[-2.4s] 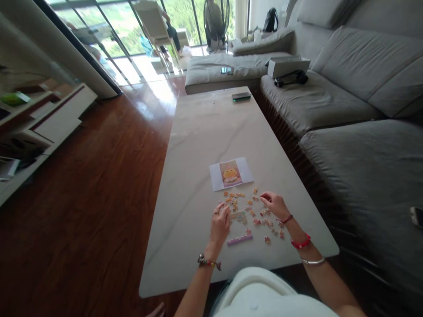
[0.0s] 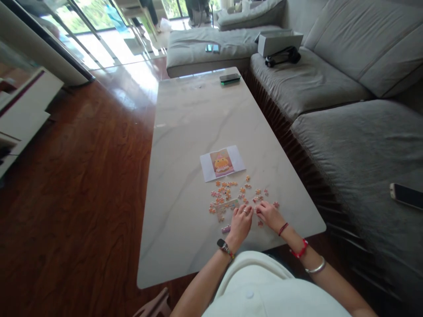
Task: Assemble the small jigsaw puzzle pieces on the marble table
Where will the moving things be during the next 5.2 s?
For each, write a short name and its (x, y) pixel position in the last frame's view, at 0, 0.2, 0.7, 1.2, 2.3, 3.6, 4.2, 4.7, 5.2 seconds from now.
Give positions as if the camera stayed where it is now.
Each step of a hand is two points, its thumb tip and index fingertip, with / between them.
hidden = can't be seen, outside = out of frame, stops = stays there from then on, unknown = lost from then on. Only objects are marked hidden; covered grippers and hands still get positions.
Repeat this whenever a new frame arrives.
left hand: (250, 218)/(256, 211) (249, 219)/(255, 211) (233, 219)/(238, 211) (238, 228)/(242, 219) (240, 226)/(242, 220) (243, 220)/(243, 217) (243, 222)/(244, 218) (238, 222)/(240, 216) (235, 221)/(238, 215)
right hand: (259, 214)/(258, 214) (260, 216)/(258, 213) (259, 216)/(259, 215) (264, 228)/(261, 225) (254, 224)/(255, 221) (255, 220)/(255, 219) (272, 210)/(269, 208) (262, 207)/(259, 205) (247, 201)/(248, 202)

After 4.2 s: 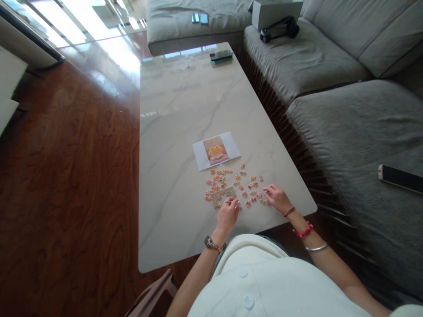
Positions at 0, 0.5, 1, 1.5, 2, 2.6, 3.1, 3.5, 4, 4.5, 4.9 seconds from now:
small pink jigsaw piece: hidden hidden (241, 185) (239, 185) (238, 199) stops
left hand: (238, 207)/(239, 203) (233, 208)/(235, 202) (230, 207)/(233, 201) (226, 204)/(229, 199) (227, 209)/(229, 204) (234, 212)/(236, 209) (234, 213)/(236, 205) (234, 211)/(237, 203) (232, 213)/(236, 203) (231, 215)/(236, 205) (233, 216)/(238, 207)
right hand: (266, 194)/(263, 193) (256, 193)/(253, 190) (242, 187)/(243, 188) (240, 189)/(240, 188) (239, 201)/(239, 200) (238, 202)/(238, 203) (238, 201)/(237, 203) (237, 201)/(237, 203) (237, 202)/(235, 204) (239, 210)/(234, 205) (240, 212)/(235, 206)

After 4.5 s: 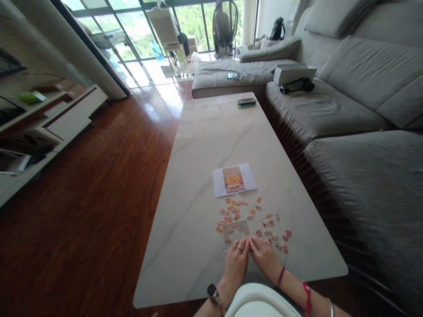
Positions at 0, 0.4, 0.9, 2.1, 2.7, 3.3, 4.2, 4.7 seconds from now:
small pink jigsaw piece: (249, 239) (249, 237) (250, 240) (251, 239) (249, 241) (259, 231) stops
left hand: (244, 253)/(250, 242) (246, 256)/(252, 245) (247, 255)/(252, 243) (247, 258)/(253, 248) (247, 260)/(250, 252) (249, 252)/(253, 248) (243, 257)/(246, 251) (241, 240)/(247, 236)
right hand: (253, 249)/(248, 242) (254, 251)/(249, 244) (254, 252)/(251, 242) (254, 243)/(252, 243) (251, 246)/(249, 248) (280, 227)/(277, 225) (269, 240)/(268, 240) (264, 234)/(263, 236)

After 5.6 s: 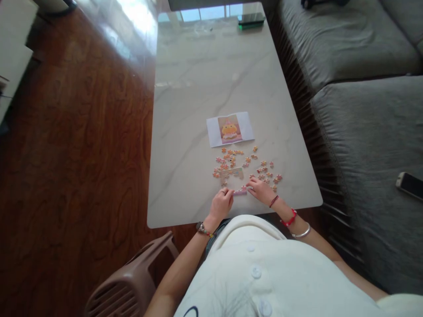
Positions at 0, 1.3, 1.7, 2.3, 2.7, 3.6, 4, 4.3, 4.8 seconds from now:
left hand: (232, 196)/(235, 192) (223, 154)/(225, 149) (223, 153)/(225, 149) (228, 193)/(231, 188) (228, 184)/(232, 179) (223, 151)/(225, 147) (222, 152)/(225, 147) (225, 173)/(228, 169) (225, 169)/(228, 166)
right hand: (249, 189)/(246, 187) (245, 149)/(244, 150) (245, 149)/(243, 150) (251, 179)/(249, 179) (250, 173)/(248, 173) (246, 143)/(245, 144) (247, 145)/(246, 146) (255, 164)/(253, 165) (256, 161)/(253, 161)

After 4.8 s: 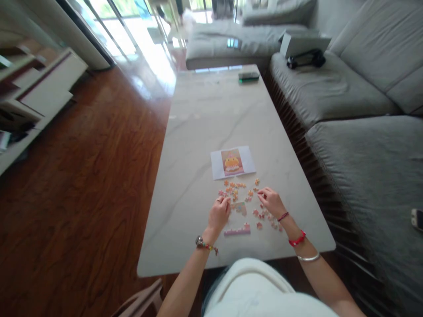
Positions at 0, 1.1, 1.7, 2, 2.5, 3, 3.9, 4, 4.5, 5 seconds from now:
left hand: (229, 205)/(232, 201) (232, 235)/(235, 229) (233, 235)/(235, 235) (234, 213)/(234, 205) (230, 182)/(228, 173) (240, 230)/(240, 222) (245, 231)/(248, 224) (243, 229)/(246, 222) (242, 223)/(246, 217) (243, 225)/(247, 218)
right hand: (260, 196)/(257, 196) (267, 215)/(265, 215) (275, 213)/(272, 213) (265, 191)/(262, 190) (253, 173)/(250, 173) (265, 214)/(263, 214) (262, 217)/(262, 217) (258, 217)/(258, 217) (248, 218)/(248, 218) (250, 218)/(247, 217)

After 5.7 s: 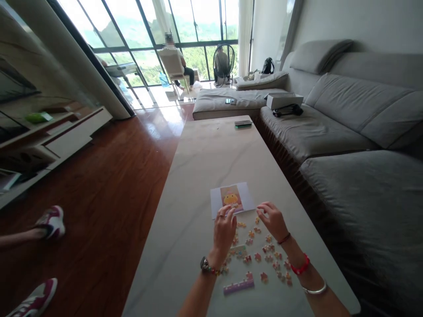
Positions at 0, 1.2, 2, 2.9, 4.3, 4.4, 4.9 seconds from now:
small pink jigsaw piece: (247, 259) (247, 259) (247, 259) (256, 262) (252, 258) stops
left hand: (234, 217)/(236, 210) (242, 273)/(248, 265) (229, 262)/(232, 255) (245, 277)/(247, 267) (248, 270)/(249, 264) (248, 270)/(249, 262) (248, 272)/(250, 266)
right hand: (260, 211)/(257, 210) (268, 275)/(265, 266) (295, 268)/(292, 257) (257, 265)/(256, 267) (253, 265)/(253, 266) stops

